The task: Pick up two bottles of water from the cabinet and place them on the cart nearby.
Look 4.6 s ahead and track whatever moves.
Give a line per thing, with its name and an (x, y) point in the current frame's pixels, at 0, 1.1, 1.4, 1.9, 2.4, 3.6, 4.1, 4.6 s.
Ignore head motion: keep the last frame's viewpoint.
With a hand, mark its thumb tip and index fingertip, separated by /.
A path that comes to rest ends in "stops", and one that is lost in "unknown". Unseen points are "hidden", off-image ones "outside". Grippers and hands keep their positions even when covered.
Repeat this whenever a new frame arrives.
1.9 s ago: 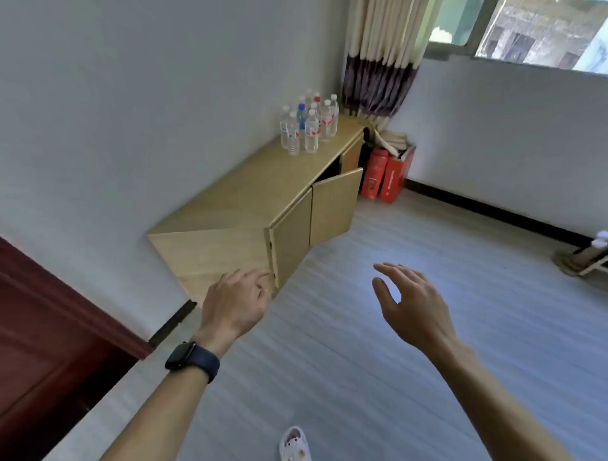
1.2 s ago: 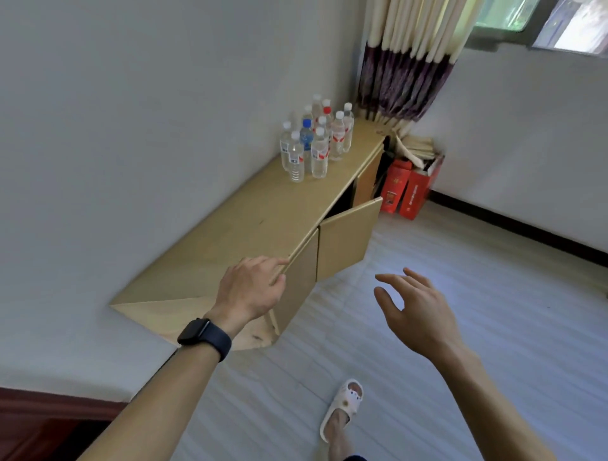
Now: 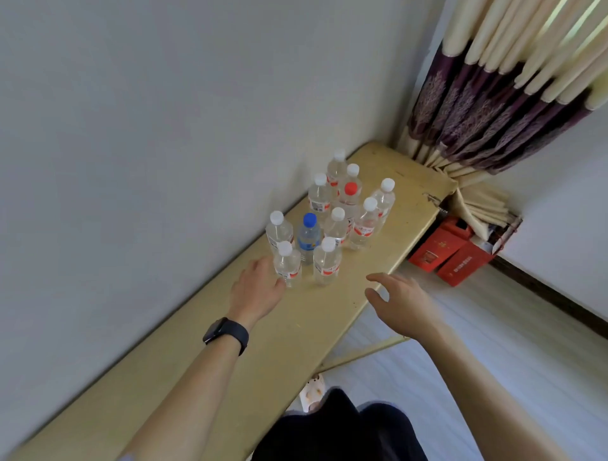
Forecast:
clear water bottle with white cap and red label: (288, 266) (293, 267) (333, 287) (557, 387) outside hidden hidden hidden
clear water bottle with white cap and red label: (327, 262) (334, 271) (400, 314) outside outside hidden hidden hidden
left hand: (280, 279)/(275, 265) (304, 258)/(297, 250) (348, 279)/(342, 273) outside/(602, 388) outside unknown
right hand: (369, 287)/(368, 274) (321, 266)/(334, 248) (393, 305)/(407, 289) outside outside unknown

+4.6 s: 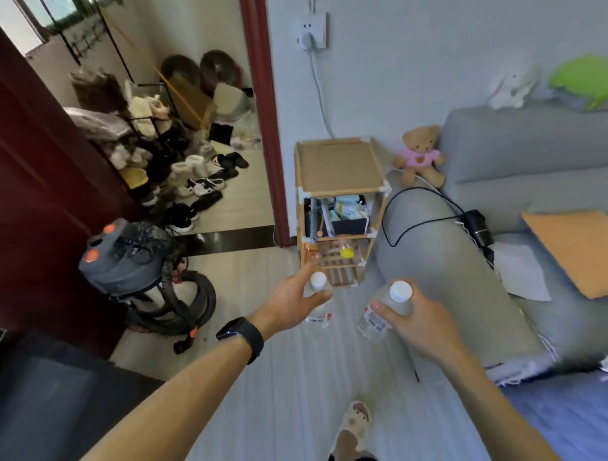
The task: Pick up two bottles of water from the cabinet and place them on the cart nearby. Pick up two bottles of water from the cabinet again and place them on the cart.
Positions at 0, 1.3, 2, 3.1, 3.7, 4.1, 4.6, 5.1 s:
clear water bottle with white cap and red label: (317, 303) (344, 124) (349, 120) (347, 121) (346, 120) (345, 126) (345, 126) hidden
clear water bottle with white cap and red label: (384, 312) (365, 123) (365, 117) (362, 120) (361, 121) (361, 123) (361, 123) hidden
left hand: (331, 291)/(330, 275) (352, 109)/(351, 106) (359, 113)/(352, 103) (360, 114)/(354, 106) (358, 114)/(343, 101) (344, 128)/(332, 121) (314, 168)/(309, 168) (285, 269)/(268, 275)
right hand: (372, 301)/(389, 292) (364, 106)/(369, 115) (364, 116)/(363, 107) (359, 118)/(362, 109) (357, 119)/(361, 109) (367, 125)/(370, 116) (347, 155)/(343, 157) (292, 207)/(281, 215)

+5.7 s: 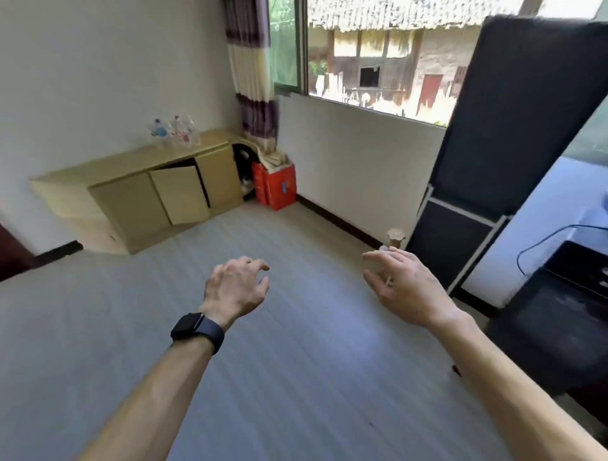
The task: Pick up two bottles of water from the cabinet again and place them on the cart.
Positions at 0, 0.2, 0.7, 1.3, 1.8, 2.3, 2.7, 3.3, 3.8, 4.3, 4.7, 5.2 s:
clear water bottle with white cap and red label: hidden hidden hidden (183, 133) (183, 133) (183, 133) (183, 133) (183, 133) (182, 134) (211, 125) (218, 144) (227, 162)
clear water bottle with white cap and red label: hidden hidden hidden (192, 130) (192, 130) (192, 130) (192, 130) (192, 130) (195, 131) (211, 126) (208, 151) (183, 177)
left hand: (268, 275)/(268, 265) (216, 220)/(217, 213) (177, 141)/(175, 133) (142, 129)/(143, 126) (163, 121)/(163, 120) (173, 125)/(174, 126) (175, 126)/(174, 127) (182, 121)/(179, 120) (181, 120)/(180, 122) (203, 114)/(208, 115) (211, 128)/(215, 128) (214, 141)/(224, 143)
right hand: (365, 271)/(362, 254) (305, 202)/(303, 186) (230, 124)/(228, 120) (184, 116)/(183, 112) (189, 108)/(188, 106) (191, 112)/(191, 112) (191, 120)/(192, 121) (184, 121)/(187, 122) (191, 117)/(194, 121) (206, 109)/(209, 114) (201, 129)/(207, 139) (178, 148)/(184, 164)

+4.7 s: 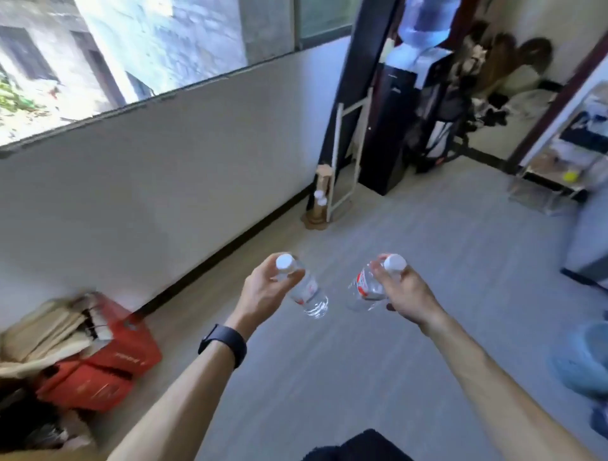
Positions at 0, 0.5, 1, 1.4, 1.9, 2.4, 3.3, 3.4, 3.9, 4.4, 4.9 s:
clear water bottle with white cap and red label: (303, 287) (467, 198) (555, 119) (562, 112) (576, 94) (577, 90) outside stops
clear water bottle with white cap and red label: (373, 283) (557, 245) outside outside outside outside outside outside outside stops
left hand: (305, 274)/(299, 264) (501, 173)/(489, 165) (594, 88)/(584, 87) (601, 81)/(589, 84) outside/(598, 70) (606, 67)/(598, 68) outside stops
right hand: (373, 261)/(376, 262) (586, 209)/(574, 215) outside outside outside outside outside outside outside outside outside

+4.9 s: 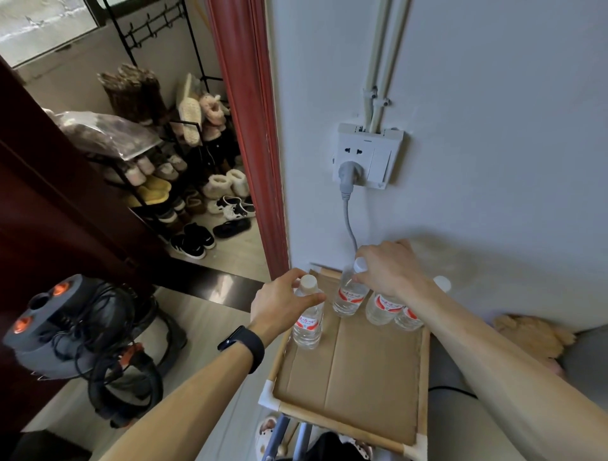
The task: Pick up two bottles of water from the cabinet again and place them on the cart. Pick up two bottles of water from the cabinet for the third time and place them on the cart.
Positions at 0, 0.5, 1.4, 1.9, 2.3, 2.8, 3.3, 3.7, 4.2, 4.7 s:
clear water bottle with white cap and red label: (308, 314) (333, 287) (333, 283) (333, 284) (334, 285) (334, 285) (334, 285) (334, 285) hidden hidden
left hand: (326, 291)/(310, 280) (356, 273)/(340, 262) (344, 279)/(340, 260) (343, 280)/(341, 260) (342, 289)/(339, 247) (337, 291)/(334, 251) (275, 391)/(257, 367) outside unknown
right hand: (352, 268)/(360, 257) (367, 272)/(374, 269) (369, 273)/(373, 258) (370, 273)/(374, 260) (369, 280)/(369, 255) (368, 282)/(372, 255) (352, 382)/(342, 367) outside unknown

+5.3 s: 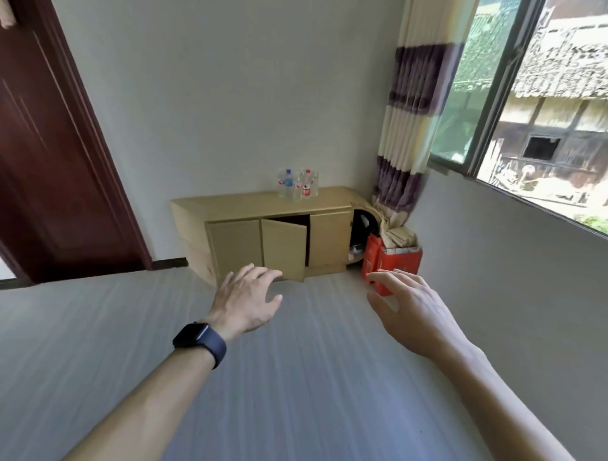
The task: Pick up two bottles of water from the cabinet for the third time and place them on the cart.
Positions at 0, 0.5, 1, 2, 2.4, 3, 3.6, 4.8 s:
clear water bottle with white cap and red label: (297, 188) (297, 188) (297, 188) (297, 188) (297, 188) (298, 189) (309, 186) (377, 274)
clear water bottle with white cap and red label: hidden hidden (313, 184) (313, 184) (312, 183) (322, 190) (325, 202) (341, 310)
left hand: (282, 292)/(280, 268) (290, 208)/(291, 199) (293, 182)/(292, 177) (293, 171)/(292, 169) (295, 171)/(296, 167) (300, 174)/(298, 174) (310, 168)/(307, 169) (379, 248)/(385, 252)
right hand: (371, 293)/(368, 274) (349, 200)/(348, 193) (336, 176)/(336, 172) (318, 168)/(319, 167) (308, 164)/(312, 168) (322, 172)/(324, 171) (323, 179)/(326, 179) (352, 265)/(343, 271)

